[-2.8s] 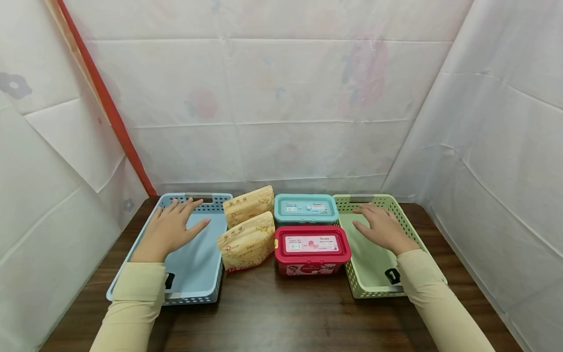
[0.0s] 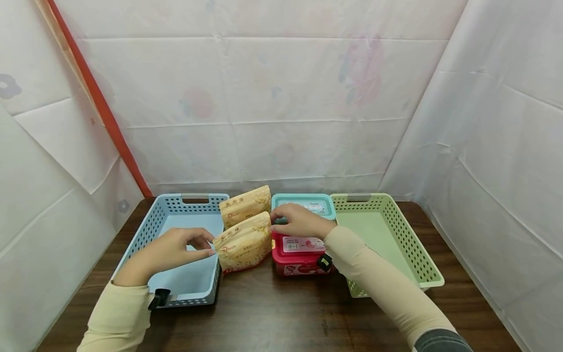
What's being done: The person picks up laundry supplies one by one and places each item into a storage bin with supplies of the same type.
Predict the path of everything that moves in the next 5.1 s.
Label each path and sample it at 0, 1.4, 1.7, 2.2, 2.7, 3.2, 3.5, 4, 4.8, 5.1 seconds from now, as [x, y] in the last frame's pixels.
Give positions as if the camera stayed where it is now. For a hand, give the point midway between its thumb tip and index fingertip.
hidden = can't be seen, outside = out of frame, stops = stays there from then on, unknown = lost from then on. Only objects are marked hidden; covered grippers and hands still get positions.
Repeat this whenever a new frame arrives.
yellow soap pouch with red base: [244, 243] [243, 246] [243, 244] [242, 237] [240, 230] [239, 224] [238, 218] [233, 214] [219, 212] [212, 211]
left hand: [207, 250] [207, 252] [206, 250] [203, 239] [202, 232] [201, 224] [199, 218] [194, 211] [177, 208] [169, 208]
right hand: [260, 228] [263, 230] [263, 229] [261, 222] [260, 214] [258, 206] [257, 201] [256, 196] [243, 198] [236, 197]

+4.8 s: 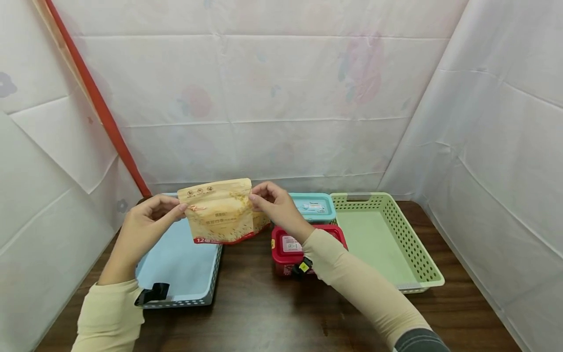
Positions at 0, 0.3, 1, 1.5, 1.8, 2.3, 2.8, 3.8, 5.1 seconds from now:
yellow soap pouch with red base: [218, 211] [211, 211] [199, 210] [188, 207] [182, 207] [178, 206] [179, 205] [179, 211] [179, 212]
yellow soap pouch with red base: [260, 220] [260, 220] [260, 220] [260, 220] [260, 220] [260, 220] [260, 220] [249, 203] [248, 207]
left hand: [175, 208] [167, 208] [152, 205] [142, 203] [136, 201] [133, 200] [136, 198] [137, 206] [137, 208]
right hand: [242, 197] [236, 196] [223, 199] [213, 197] [206, 197] [201, 198] [199, 198] [195, 206] [195, 207]

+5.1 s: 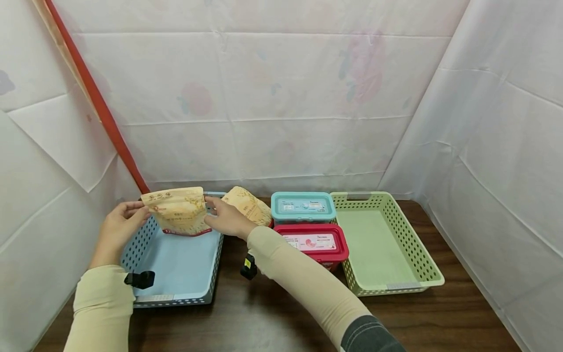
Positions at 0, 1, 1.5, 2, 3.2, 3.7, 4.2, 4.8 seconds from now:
yellow soap pouch with red base: [179, 211] [177, 214] [178, 213] [182, 208] [187, 199] [188, 207] [189, 200] [189, 200]
left hand: [136, 207] [136, 211] [140, 208] [145, 200] [142, 201] [146, 204] [165, 204] [180, 205]
right hand: [195, 206] [193, 210] [195, 207] [197, 204] [200, 204] [201, 205] [207, 197] [228, 191]

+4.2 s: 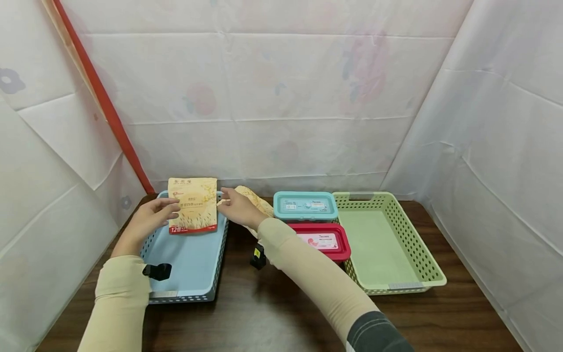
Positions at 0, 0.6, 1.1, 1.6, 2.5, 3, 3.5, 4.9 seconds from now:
left hand: [170, 202] [184, 204] [203, 206] [212, 207] [217, 205] [219, 205] [225, 208] [236, 213]
right hand: [211, 196] [232, 190] [254, 182] [263, 182] [263, 185] [262, 185] [260, 184] [256, 185]

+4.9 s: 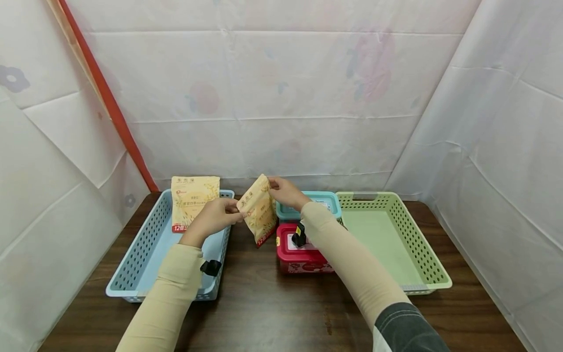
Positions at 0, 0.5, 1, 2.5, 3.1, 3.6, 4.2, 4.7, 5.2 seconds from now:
yellow soap pouch with red base: [258, 209] [256, 208] [253, 205] [245, 185] [234, 189] [224, 193] [208, 198] [190, 204] [183, 210]
left hand: [238, 212] [233, 214] [229, 214] [209, 178] [195, 176] [183, 176] [164, 183] [145, 188] [136, 195]
right hand: [258, 185] [258, 184] [259, 183] [259, 167] [251, 173] [243, 176] [228, 181] [211, 187] [202, 198]

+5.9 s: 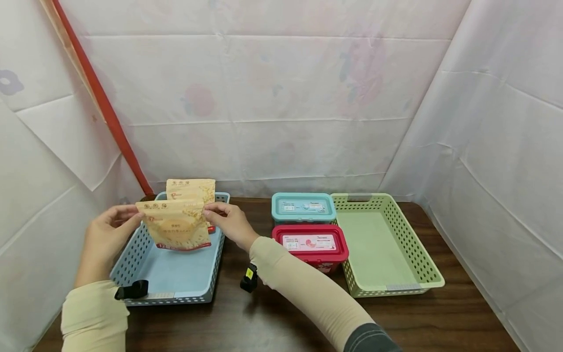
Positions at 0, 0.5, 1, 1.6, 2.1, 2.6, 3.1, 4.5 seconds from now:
left hand: [132, 213] [132, 219] [131, 220] [133, 215] [129, 207] [134, 205] [152, 207] [233, 227]
right hand: [194, 212] [193, 217] [191, 219] [195, 215] [201, 209] [217, 210] [246, 213] [308, 223]

